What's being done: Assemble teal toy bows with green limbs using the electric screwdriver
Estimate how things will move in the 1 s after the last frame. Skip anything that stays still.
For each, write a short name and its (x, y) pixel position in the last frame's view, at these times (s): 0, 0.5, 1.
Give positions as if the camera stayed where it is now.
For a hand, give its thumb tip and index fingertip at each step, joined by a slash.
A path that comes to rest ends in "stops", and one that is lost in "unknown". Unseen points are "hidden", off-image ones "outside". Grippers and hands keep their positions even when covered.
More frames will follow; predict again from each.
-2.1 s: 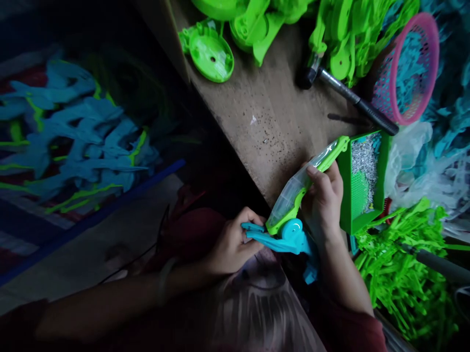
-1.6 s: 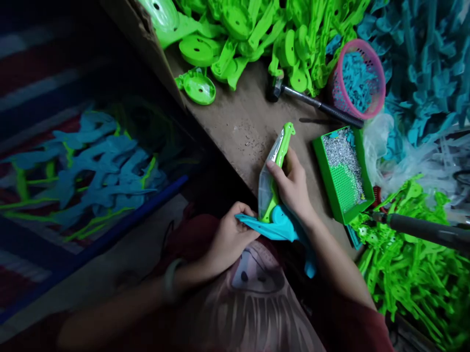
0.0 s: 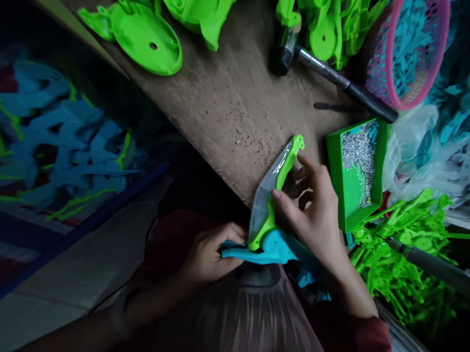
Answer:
left hand: (245, 251)/(241, 251) (242, 272)/(247, 241) (266, 254)/(258, 253)
right hand: (268, 195)/(291, 154) (257, 199)/(286, 157) (277, 219)/(288, 187)

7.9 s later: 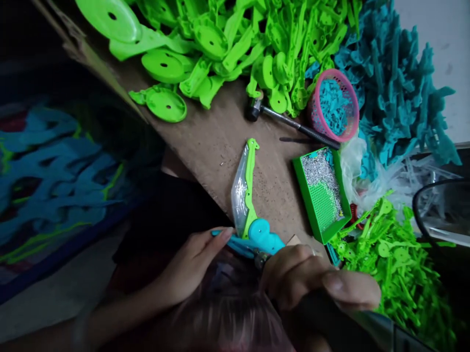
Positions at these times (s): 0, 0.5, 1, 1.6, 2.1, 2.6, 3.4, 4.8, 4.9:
teal toy bow with green limbs: (267, 242) (256, 235) (266, 244) (259, 246) (256, 246) (267, 247) (282, 249) (315, 279) (310, 295)
grey electric screwdriver: hidden hidden hidden (345, 290) (359, 292) outside (460, 267) (440, 268) (434, 265)

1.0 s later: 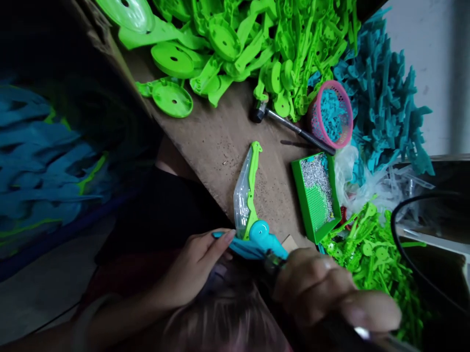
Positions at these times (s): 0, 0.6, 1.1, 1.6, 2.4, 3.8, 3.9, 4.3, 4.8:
teal toy bow with green limbs: (266, 242) (258, 244) (256, 244) (265, 246) (279, 248) (310, 276) (305, 292) (303, 259) (300, 256)
grey electric screwdriver: hidden (353, 289) (365, 291) (444, 243) (417, 254) (402, 252) (399, 251) (395, 239) (391, 237)

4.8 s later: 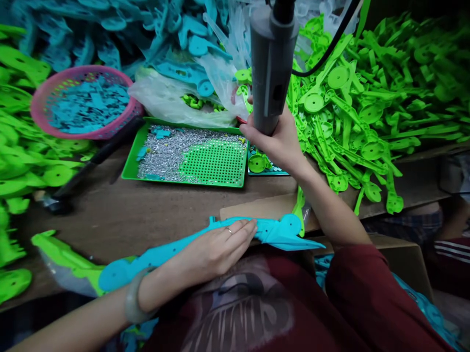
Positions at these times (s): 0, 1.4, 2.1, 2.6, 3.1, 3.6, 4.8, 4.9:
teal toy bow with green limbs: (200, 238) (210, 263) (209, 281) (208, 269) (203, 262) (185, 276) (173, 255) (176, 252)
grey electric screwdriver: (272, 68) (245, 109) stops
left hand: (238, 244)/(255, 235) (271, 290)/(278, 277) (250, 274)/(255, 275) (251, 267)/(255, 273) (261, 267)/(266, 261) unknown
right hand: (237, 127)/(247, 104) (303, 270)/(305, 273) (321, 324)/(303, 314) (305, 340)/(274, 298) (291, 273)/(291, 272) (288, 246)/(285, 241) (288, 252)/(284, 244) (289, 253)/(285, 245)

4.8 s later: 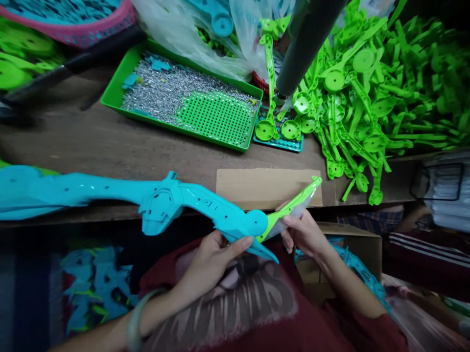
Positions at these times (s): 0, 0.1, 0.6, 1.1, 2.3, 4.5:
teal toy bow with green limbs: (160, 201) (163, 201) (156, 191) (157, 179) (109, 155) (171, 186)
grey electric screwdriver: (305, 44) (305, 44) (305, 44) (305, 44) (292, 27) (334, 139)
left hand: (253, 240)/(248, 242) (250, 239)/(247, 238) (251, 234)/(248, 232) (252, 220)/(255, 226) (190, 162)/(217, 161) (242, 219)/(252, 216)
right hand: (283, 219)/(276, 214) (284, 219)/(277, 216) (279, 212)/(275, 213) (320, 163)/(321, 153) (231, 27)/(248, 12) (214, 126)/(220, 98)

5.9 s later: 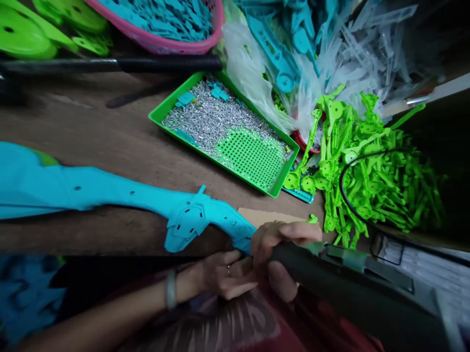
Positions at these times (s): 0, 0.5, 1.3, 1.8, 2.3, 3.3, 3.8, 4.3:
teal toy bow with green limbs: (187, 217) (189, 215) (189, 220) (199, 216) (194, 217) (189, 217) stops
grey electric screwdriver: (408, 172) (405, 216) (364, 116) (373, 151) (393, 225) (356, 112) (371, 135) (406, 188)
left hand: (250, 275)/(256, 279) (258, 275)/(265, 267) (263, 272)/(269, 262) (262, 269)/(264, 268) (260, 271)/(268, 261) (234, 256)/(242, 242) (229, 259)/(242, 249) (239, 260)/(255, 249)

